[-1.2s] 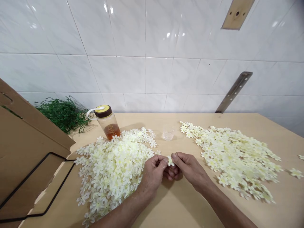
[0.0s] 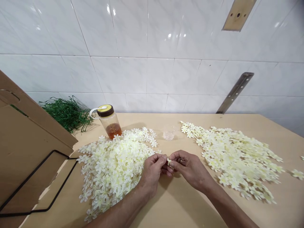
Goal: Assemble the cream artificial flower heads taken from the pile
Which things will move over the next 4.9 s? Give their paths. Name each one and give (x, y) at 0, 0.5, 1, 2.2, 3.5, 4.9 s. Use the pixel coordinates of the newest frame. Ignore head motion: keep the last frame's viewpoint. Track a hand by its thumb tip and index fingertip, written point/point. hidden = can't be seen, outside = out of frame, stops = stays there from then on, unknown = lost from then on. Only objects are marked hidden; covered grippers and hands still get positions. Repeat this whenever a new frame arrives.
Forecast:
cream artificial flower head: (169, 160) (173, 156) hidden (170, 156) (171, 161) (170, 160)
right hand: (171, 161)/(170, 163) (175, 157)/(173, 159) (176, 153)/(181, 165) (173, 159)/(177, 168) (176, 159)/(173, 165) (174, 157)/(172, 160)

